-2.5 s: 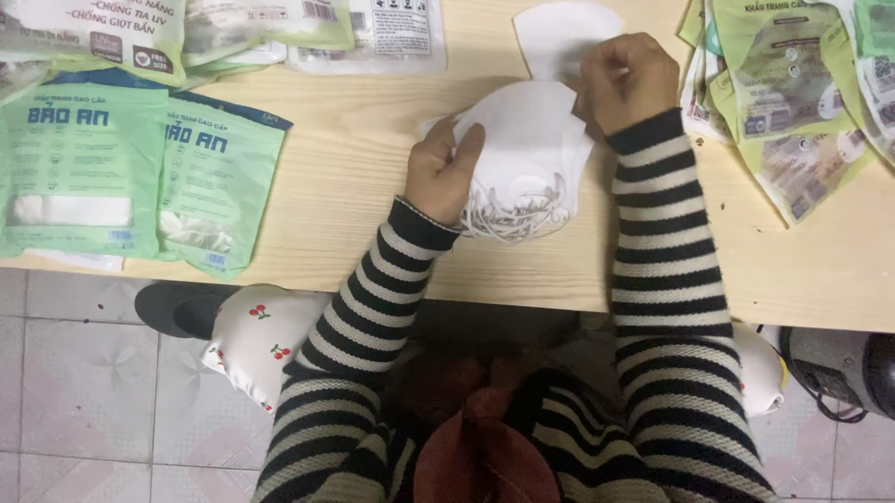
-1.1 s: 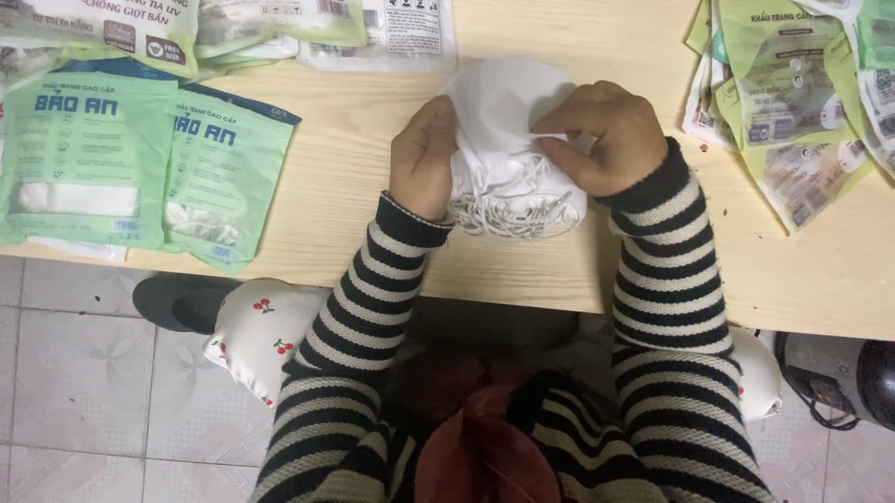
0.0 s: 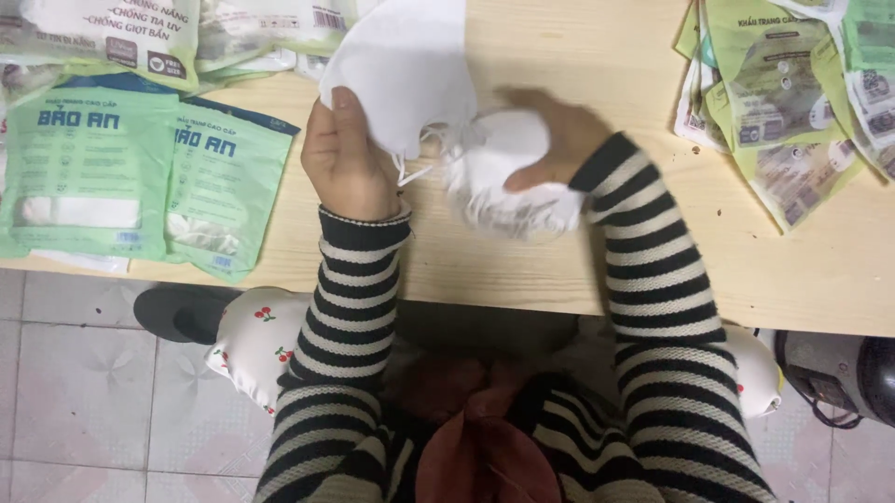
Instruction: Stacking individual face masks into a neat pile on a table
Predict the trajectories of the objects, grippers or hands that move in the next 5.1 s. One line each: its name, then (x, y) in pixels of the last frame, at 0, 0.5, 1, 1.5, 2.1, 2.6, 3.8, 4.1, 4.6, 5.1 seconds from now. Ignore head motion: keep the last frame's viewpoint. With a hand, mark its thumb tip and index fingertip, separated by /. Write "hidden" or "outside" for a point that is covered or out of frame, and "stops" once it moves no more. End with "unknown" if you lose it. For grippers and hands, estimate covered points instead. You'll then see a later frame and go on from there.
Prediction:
thick stack of white face masks: (515, 170) (564, 96) (562, 95) (583, 58) (580, 65) stops
white folded face mask: (400, 73) (439, 85) (431, 88) (478, 131) (499, 147) (487, 145) hidden hidden hidden hidden
white folded face mask: hidden hidden hidden hidden (591, 74) (599, 82) (499, 150) (502, 151) (484, 141) hidden
white folded face mask: hidden hidden hidden hidden hidden hidden hidden (585, 71) (610, 56) (504, 145)
left hand: (339, 96)/(351, 64) (375, 98)/(390, 78) (364, 98)/(381, 76) (427, 111)/(450, 126) (460, 123)/(476, 114) (453, 122)/(472, 110) (459, 124)/(471, 109) (461, 125)/(473, 110) (448, 121)/(458, 107) (446, 116)/(464, 106)
right hand: (500, 190)/(501, 93) (537, 151)/(575, 43) (489, 160)/(516, 80) (555, 98)/(590, 14) (598, 85)/(620, 55) (646, 39)/(662, 42) (578, 65)/(572, 71) (588, 80)/(636, 38) (625, 54)/(662, 50) (510, 130)/(503, 109)

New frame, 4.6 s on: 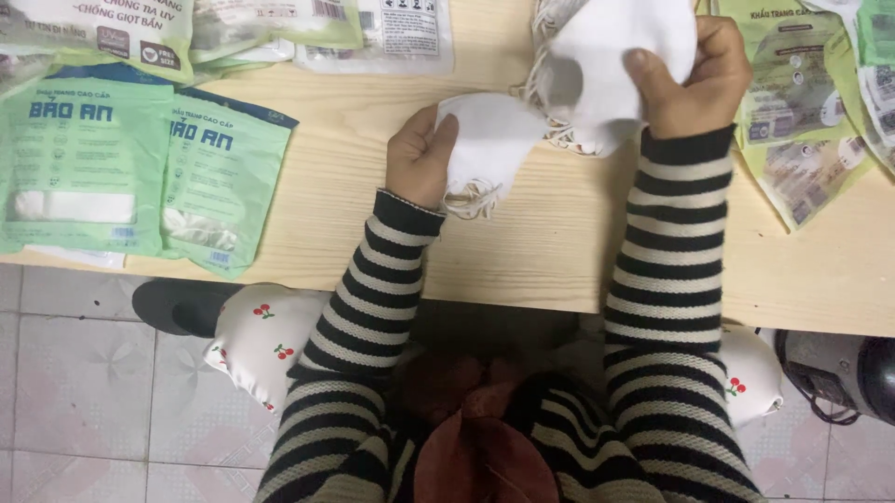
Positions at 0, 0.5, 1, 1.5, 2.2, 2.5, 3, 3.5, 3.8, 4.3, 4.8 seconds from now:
white folded face mask: (622, 53) (510, 145) (502, 153) (504, 150) (500, 148) (484, 142) hidden hidden hidden hidden hidden
white folded face mask: hidden hidden hidden (590, 71) (600, 69) (584, 94) (509, 151) (507, 155) (506, 155) (501, 153) hidden
white folded face mask: hidden hidden hidden hidden hidden hidden (595, 69) (595, 69) (595, 69) (595, 72) (509, 153)
left hand: (453, 119)/(463, 104) (450, 114)/(469, 103) (461, 121)/(478, 105) (461, 120)/(479, 103) (458, 117)/(473, 103) (453, 118)/(465, 105) (454, 109)/(477, 105) (466, 120)/(484, 107) (466, 120)/(483, 105) (465, 121)/(478, 107) (447, 111)/(465, 101)
right hand: (638, 51)/(677, 48) (517, 129)/(510, 108) (519, 119)/(523, 113) (599, 79)/(638, 48) (657, 34)/(658, 50) (621, 54)/(631, 51) (512, 116)/(521, 108) (606, 72)/(647, 37) (600, 80)/(636, 54) (632, 44)/(639, 54) (520, 119)/(537, 118)

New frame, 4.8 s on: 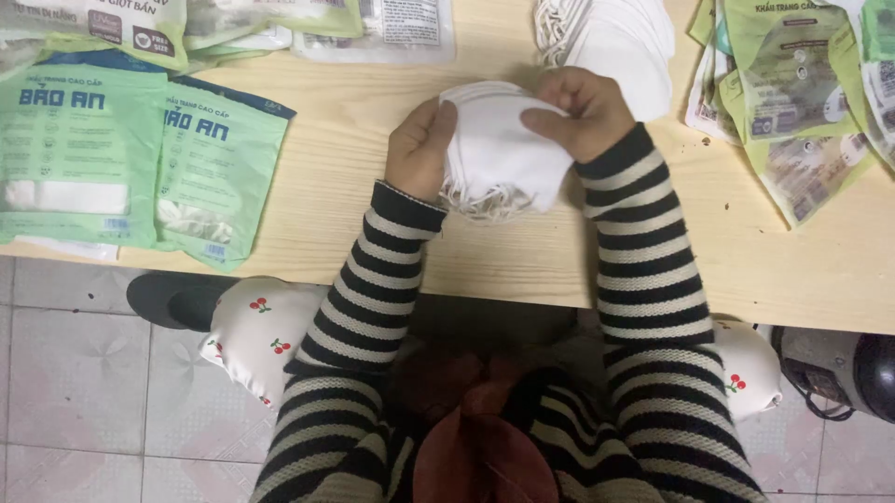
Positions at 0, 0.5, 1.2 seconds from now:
left hand: (449, 104)/(467, 94) (464, 112)/(474, 92) (465, 115)/(475, 96)
right hand: (522, 113)/(540, 112) (581, 67)/(580, 74) (605, 79)/(639, 60)

